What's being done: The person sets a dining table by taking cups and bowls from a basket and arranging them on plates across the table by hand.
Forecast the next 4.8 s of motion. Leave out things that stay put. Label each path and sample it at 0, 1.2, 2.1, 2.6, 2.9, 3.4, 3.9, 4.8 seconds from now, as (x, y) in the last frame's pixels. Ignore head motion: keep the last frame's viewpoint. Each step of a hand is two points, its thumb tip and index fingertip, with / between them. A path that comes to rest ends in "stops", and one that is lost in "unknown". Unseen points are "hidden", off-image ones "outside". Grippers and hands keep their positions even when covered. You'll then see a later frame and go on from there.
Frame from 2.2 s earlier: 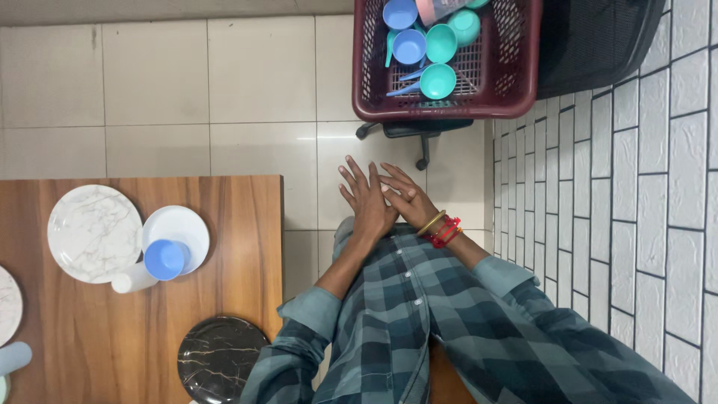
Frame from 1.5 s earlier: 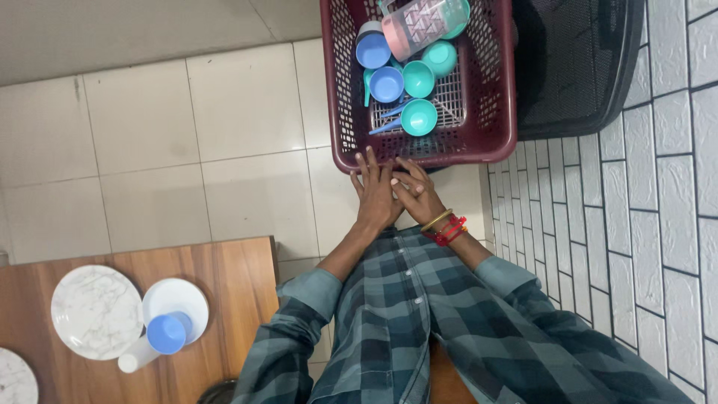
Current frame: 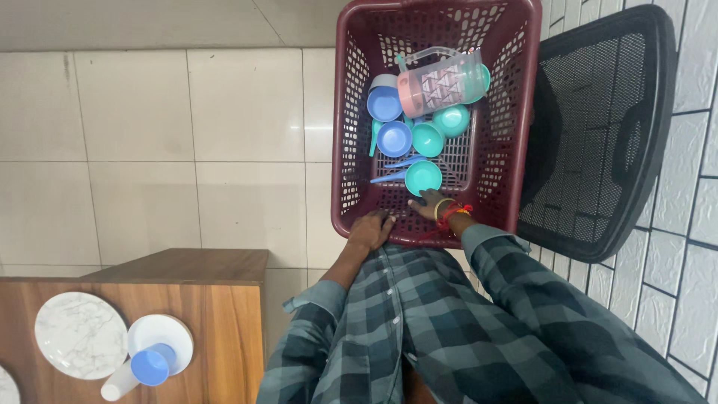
teal plastic bowl: (423, 177) (359, 227) (265, 363) outside outside outside outside outside
left hand: (393, 218)/(386, 211) (350, 223)/(358, 220) (270, 356)/(252, 353) outside outside outside outside outside
right hand: (406, 201)/(418, 188) (364, 199)/(368, 211) (264, 366)/(258, 356) outside outside outside outside outside

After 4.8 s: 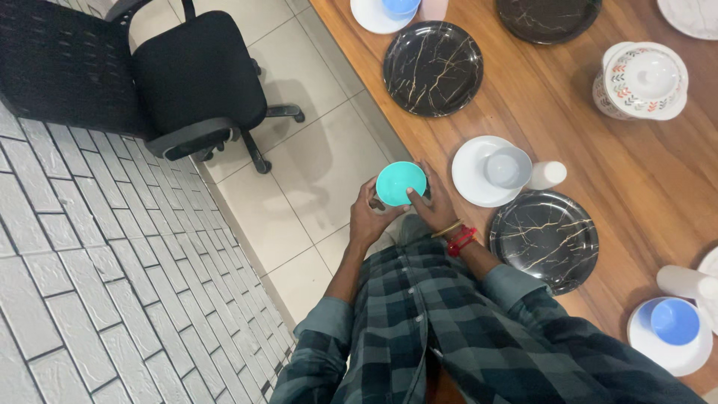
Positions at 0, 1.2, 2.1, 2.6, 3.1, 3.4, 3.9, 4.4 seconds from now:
teal plastic bowl: (401, 184) (315, 57) outside outside outside outside outside outside
left hand: (408, 209)/(378, 178) (314, 71)/(294, 61) outside outside outside outside outside outside
right hand: (410, 191)/(423, 162) (324, 38)/(325, 26) outside outside outside outside outside outside

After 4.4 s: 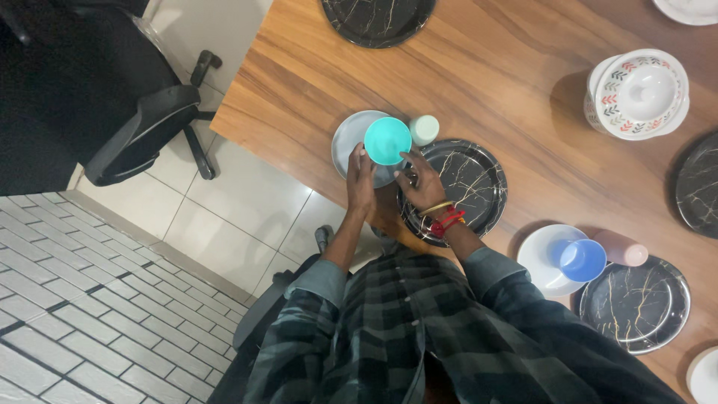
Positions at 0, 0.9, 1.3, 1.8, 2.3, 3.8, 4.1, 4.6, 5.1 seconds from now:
left hand: (361, 153)/(362, 142) (417, 214)/(391, 187) (446, 253)/(424, 227) (503, 302)/(472, 262) (583, 338)/(545, 282) outside/(578, 364) outside/(584, 386) outside outside
right hand: (397, 174)/(402, 152) (423, 215)/(430, 189) (455, 259)/(458, 237) (487, 323)/(486, 280) (563, 349)/(552, 317) outside/(610, 401) outside outside outside

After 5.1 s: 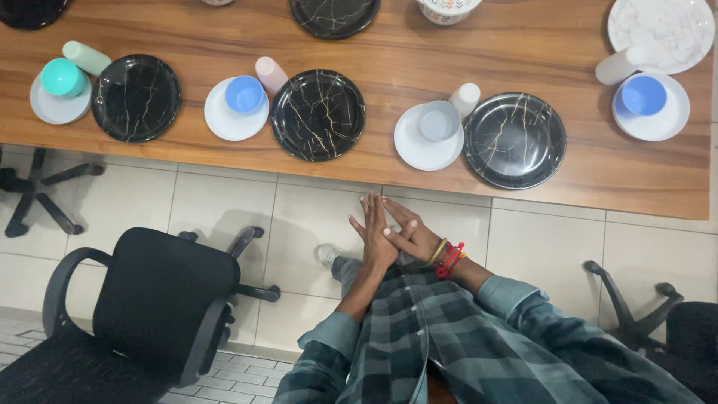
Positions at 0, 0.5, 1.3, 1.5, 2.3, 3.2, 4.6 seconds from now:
left hand: (414, 224)/(376, 196) (419, 235)/(380, 208) (460, 299)/(432, 266) (480, 300)/(452, 268) (603, 323)/(559, 295) (607, 328)/(569, 300) outside
right hand: (387, 233)/(382, 200) (394, 246)/(392, 212) (435, 309)/(440, 269) (456, 309)/(459, 270) (581, 334)/(573, 298) (603, 349)/(607, 318) outside

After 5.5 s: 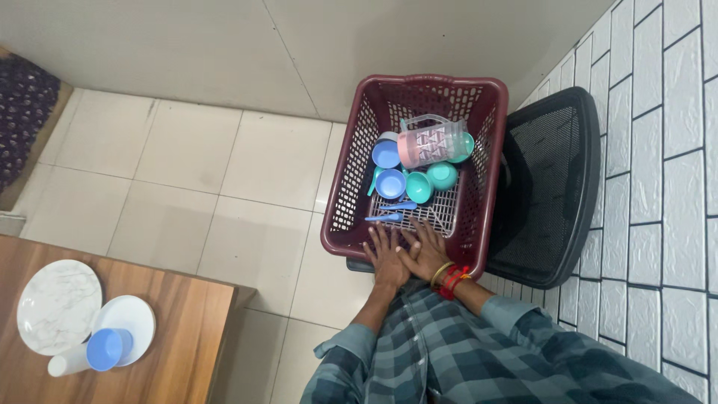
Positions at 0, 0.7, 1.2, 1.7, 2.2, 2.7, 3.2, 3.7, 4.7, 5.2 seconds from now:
teal plastic bowl: (418, 187) (418, 187) (419, 186) (430, 200) (419, 195) (401, 205) (306, 298) outside (174, 372) (132, 306)
left hand: (417, 244)/(391, 227) (403, 239)/(382, 223) (398, 241)/(379, 225) (392, 244)/(374, 233) (393, 252)/(376, 240) (383, 254)/(373, 247) (345, 314)/(276, 305) outside (178, 384)/(169, 388) (151, 308)/(142, 332)
right hand: (399, 252)/(403, 229) (401, 218)/(402, 218) (419, 220)/(419, 210) (434, 228)/(428, 208) (427, 222)/(420, 204) (398, 204)/(414, 195) (303, 257)/(305, 276) (253, 378)/(269, 390) (162, 343)/(168, 344) (136, 285)/(126, 290)

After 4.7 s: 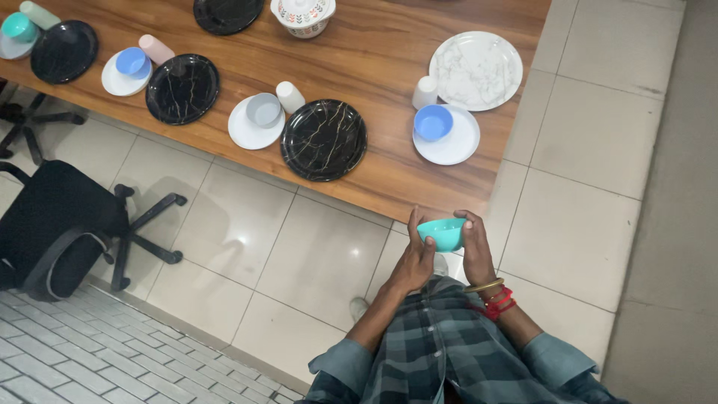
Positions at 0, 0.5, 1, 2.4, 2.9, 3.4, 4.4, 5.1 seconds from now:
teal plastic bowl: (441, 233) (510, 191) (542, 152) (569, 44) outside outside outside outside
left hand: (429, 237)/(413, 208) (503, 206)/(468, 180) (526, 164)/(498, 144) (579, 83)/(529, 49) (596, 32)/(540, 7) outside outside outside
right hand: (470, 222)/(457, 213) (532, 192)/(520, 173) (548, 163)/(553, 135) (569, 49)/(562, 29) (577, 9)/outside outside outside outside

